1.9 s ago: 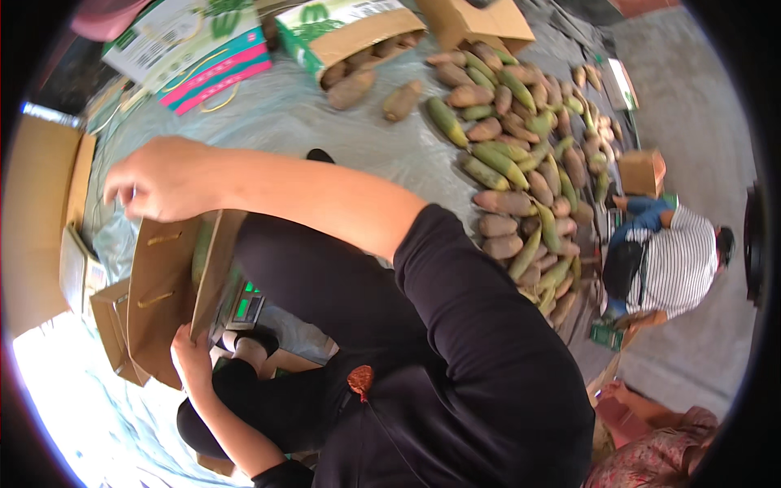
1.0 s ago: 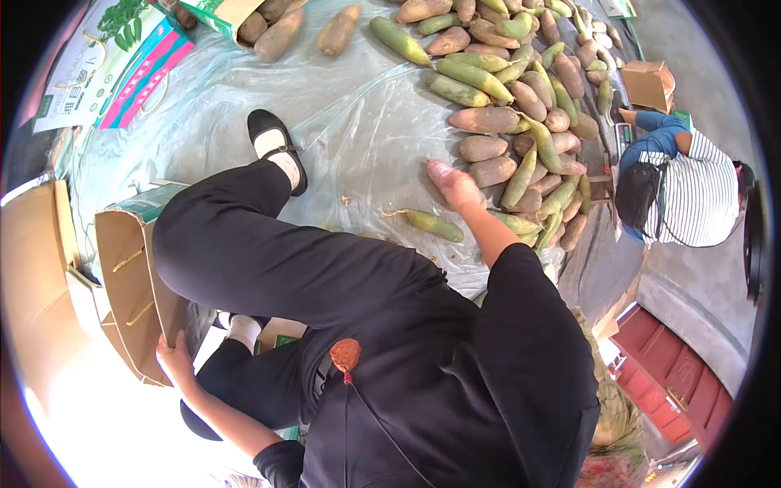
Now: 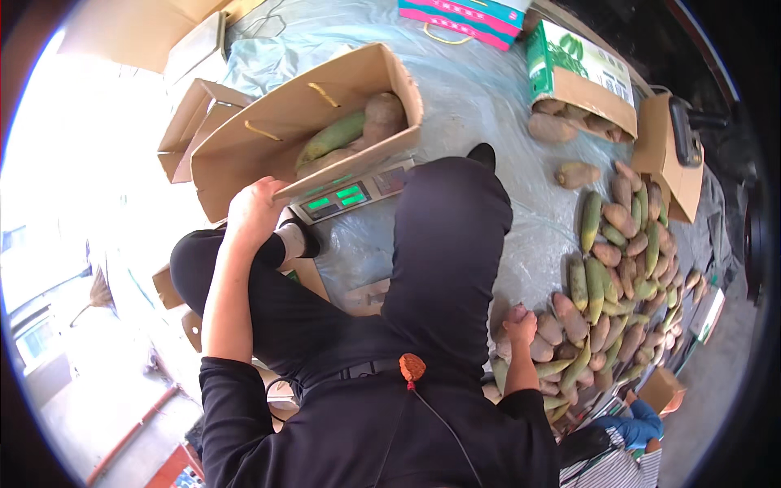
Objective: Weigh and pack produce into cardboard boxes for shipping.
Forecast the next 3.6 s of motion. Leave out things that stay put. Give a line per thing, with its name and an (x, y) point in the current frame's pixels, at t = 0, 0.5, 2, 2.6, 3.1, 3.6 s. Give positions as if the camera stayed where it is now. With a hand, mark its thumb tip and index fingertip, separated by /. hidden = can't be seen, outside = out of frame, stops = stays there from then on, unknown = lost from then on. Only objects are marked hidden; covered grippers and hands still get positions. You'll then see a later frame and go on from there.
pinkish-purple radish: (517, 316) (563, 181) (295, 146) stops
brown radish: hidden hidden (519, 305) (511, 256) (521, 246) hidden
right hand: (506, 325)/(526, 315) (569, 201)/(607, 176) (537, 153)/(542, 141) (504, 262)/(510, 261) (507, 255)/(530, 251) (505, 247)/(521, 241)

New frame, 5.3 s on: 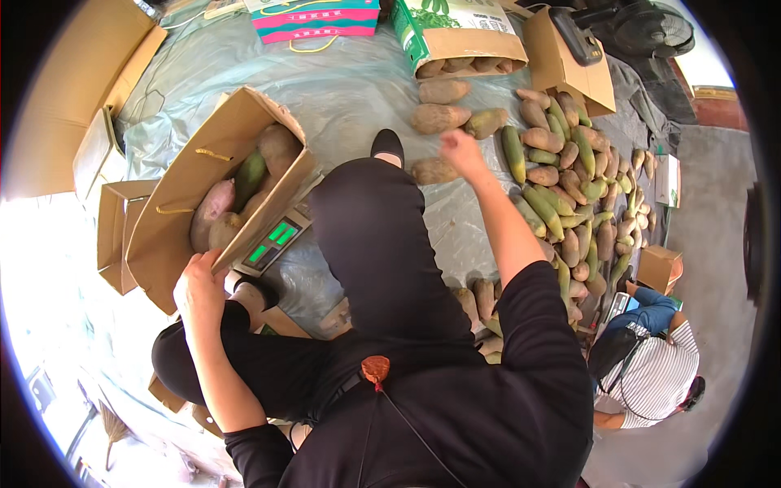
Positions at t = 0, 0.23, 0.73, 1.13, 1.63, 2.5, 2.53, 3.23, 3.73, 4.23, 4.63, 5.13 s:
large brown radish: (433, 171) (424, 170) (447, 168) (439, 154) (357, 49) (273, 174) stops
left hand: (220, 272)/(216, 252) (215, 276)/(212, 258) (218, 272)/(220, 260) (222, 274)/(224, 262) (220, 271)/(226, 259) (225, 272)/(221, 260) (224, 272)/(221, 260) (225, 275)/(214, 251) (228, 269)/(214, 243) (228, 271)/(211, 248) (216, 266)/(200, 250) (176, 259)/(163, 244)
right hand: (436, 146)/(436, 133) (440, 174)/(437, 161) (424, 172)/(417, 164) (435, 170)/(444, 144) (366, 61)/outside (323, 97)/(322, 82) (342, 98)/(342, 85) (489, 212)/(479, 207) (460, 225)/(457, 211) (442, 188)/(440, 181) (454, 110)/(451, 99) (255, 118)/(256, 70)

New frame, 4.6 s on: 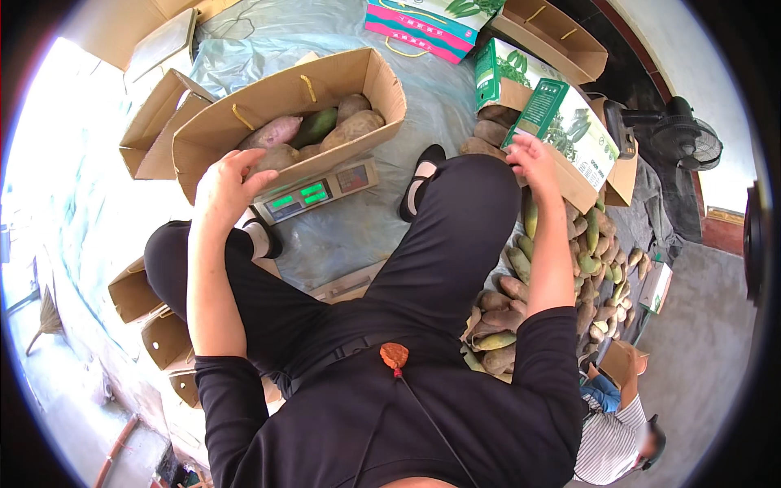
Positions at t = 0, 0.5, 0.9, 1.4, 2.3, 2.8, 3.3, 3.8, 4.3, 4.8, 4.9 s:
cardboard gift box with yellow rope handles: (289, 123) (289, 123) (289, 123) (289, 123) (289, 123) (289, 123) (289, 123) (289, 123) (289, 123) (274, 125) (269, 122)
pinkish-purple radish: (271, 134) (271, 134) (271, 134) (271, 134) (271, 134) (271, 134) (271, 134) (271, 134) (271, 134) (254, 147) (249, 146)
brown radish: (277, 159) (277, 159) (277, 159) (277, 159) (277, 159) (277, 159) (277, 159) (277, 159) (277, 159) (258, 166) (254, 164)
large brown radish: (353, 129) (353, 129) (353, 129) (353, 129) (353, 129) (353, 129) (353, 129) (353, 129) (353, 129) (336, 130) (333, 126)
cardboard gift box of green radishes: (131, 292) (131, 292) (131, 292) (131, 292) (152, 293) (185, 319) (256, 392) (250, 396) (246, 403) hidden hidden
left hand: (271, 177)/(260, 157) (233, 154)/(226, 135) (203, 152)/(195, 137) (149, 186)/(147, 175) (210, 280)/(206, 286) (238, 377)/(236, 375) (299, 441)/(297, 438) (275, 430)/(274, 432) (184, 171)/(176, 188) (187, 170)/(184, 185) (184, 170)/(183, 183)
right hand: (513, 147)/(512, 139) (387, 72)/(398, 40) (377, 84)/(390, 51) (394, 96)/(406, 96) (395, 90)/(404, 83) (396, 90)/(403, 83) (396, 89)/(402, 81) (397, 90)/(406, 85) (392, 95)/(408, 99) (389, 86)/(400, 81) (381, 78)/(390, 76)

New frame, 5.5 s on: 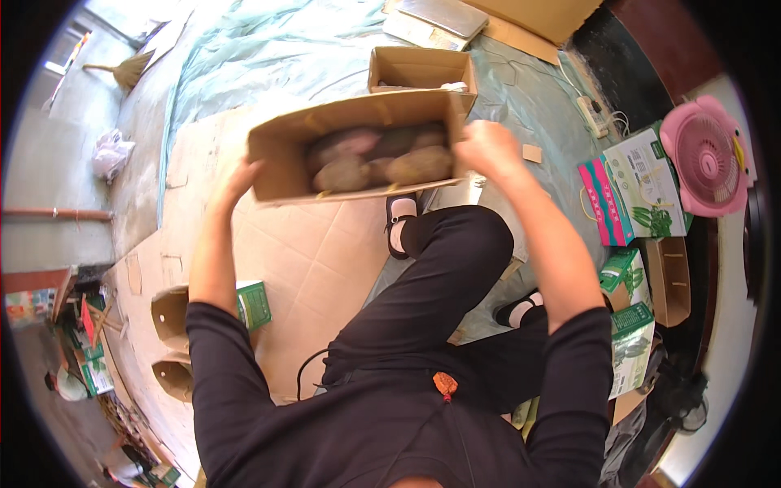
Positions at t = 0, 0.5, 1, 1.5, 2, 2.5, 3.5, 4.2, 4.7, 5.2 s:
cardboard gift box with yellow rope handles: (356, 146) (263, 274) (275, 255) hidden hidden hidden hidden hidden hidden hidden
pinkish-purple radish: (344, 145) (273, 258) (350, 300) hidden hidden hidden hidden hidden hidden hidden
brown radish: (343, 174) (271, 282) (343, 328) hidden hidden hidden hidden hidden hidden hidden
large brown radish: (419, 165) (312, 281) (379, 321) hidden hidden hidden hidden hidden hidden hidden
green and white gift box: (631, 350) (631, 350) (631, 350) (631, 350) (615, 355) (627, 352) (589, 157) (528, 196) (520, 192) (514, 192)
left hand: (262, 163)/(259, 160) (199, 265)/(190, 264) (220, 187)/(216, 180) (531, 157)/(537, 148) (513, 214)/(517, 208) (517, 217)/(521, 212) (522, 232)/(530, 223) (491, 234)/(507, 215) (487, 222)/(497, 214) (495, 223)/(503, 215)
right hand: (466, 148)/(469, 146) (327, 253)/(326, 245) (465, 163)/(460, 167) (627, 277)/(620, 275) (587, 359)/(575, 356) (621, 364)/(621, 357) (590, 250)/(588, 238) (544, 254)/(540, 245) (619, 285)/(624, 266) (510, 397)/(517, 395)

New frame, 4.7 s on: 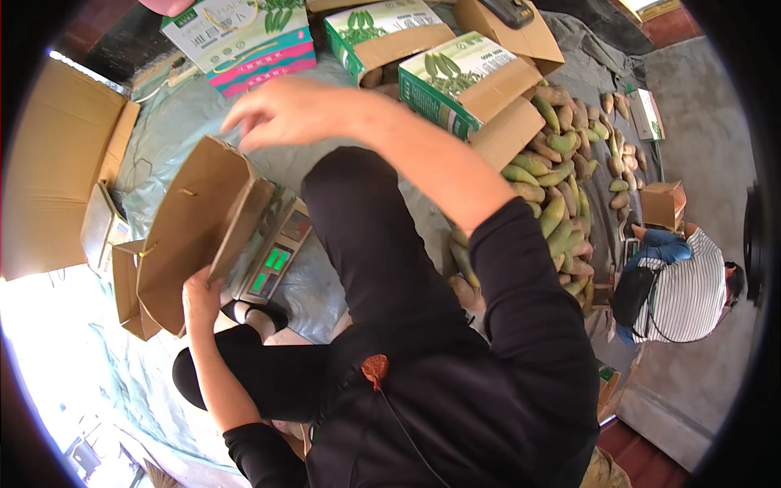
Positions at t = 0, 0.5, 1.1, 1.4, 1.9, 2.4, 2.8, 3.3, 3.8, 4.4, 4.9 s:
brownish-green radish: hidden (476, 202) (462, 230) (439, 186) (191, 174) (193, 283) (203, 268) (221, 242) stops
green and white gift box with loose flaps: hidden hidden hidden (462, 88) (462, 88) (462, 88) (462, 88) (462, 88) (458, 86) (435, 38) (413, 19)
right hand: (253, 148)/(238, 131) (473, 213)/(475, 201) (463, 246)/(471, 221) (438, 203)/(439, 178) (203, 202)/(174, 161) (209, 269)/(205, 264) (175, 281)/(165, 268) (410, 123)/(417, 116) (459, 143)/(461, 146) (463, 58)/(462, 53) (390, 40)/(385, 47)

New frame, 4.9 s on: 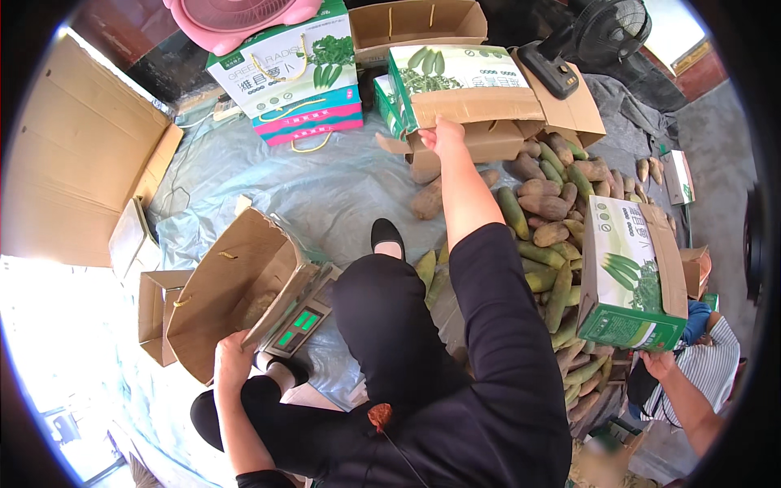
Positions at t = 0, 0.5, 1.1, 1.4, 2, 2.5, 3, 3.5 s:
green and white gift box with loose flaps: (464, 95) (435, 144) stops
green and white gift box: (633, 273) (633, 273) (633, 273) (633, 273) (530, 120) (472, 67) (432, 100) (432, 100)
right hand: (439, 114)/(433, 120) (442, 254)/(440, 258) (488, 311)/(488, 311) (540, 299)/(551, 293) (540, 155)/(548, 146) (501, 90)/(506, 86) (504, 126)/(497, 128) (522, 304)/(529, 300)

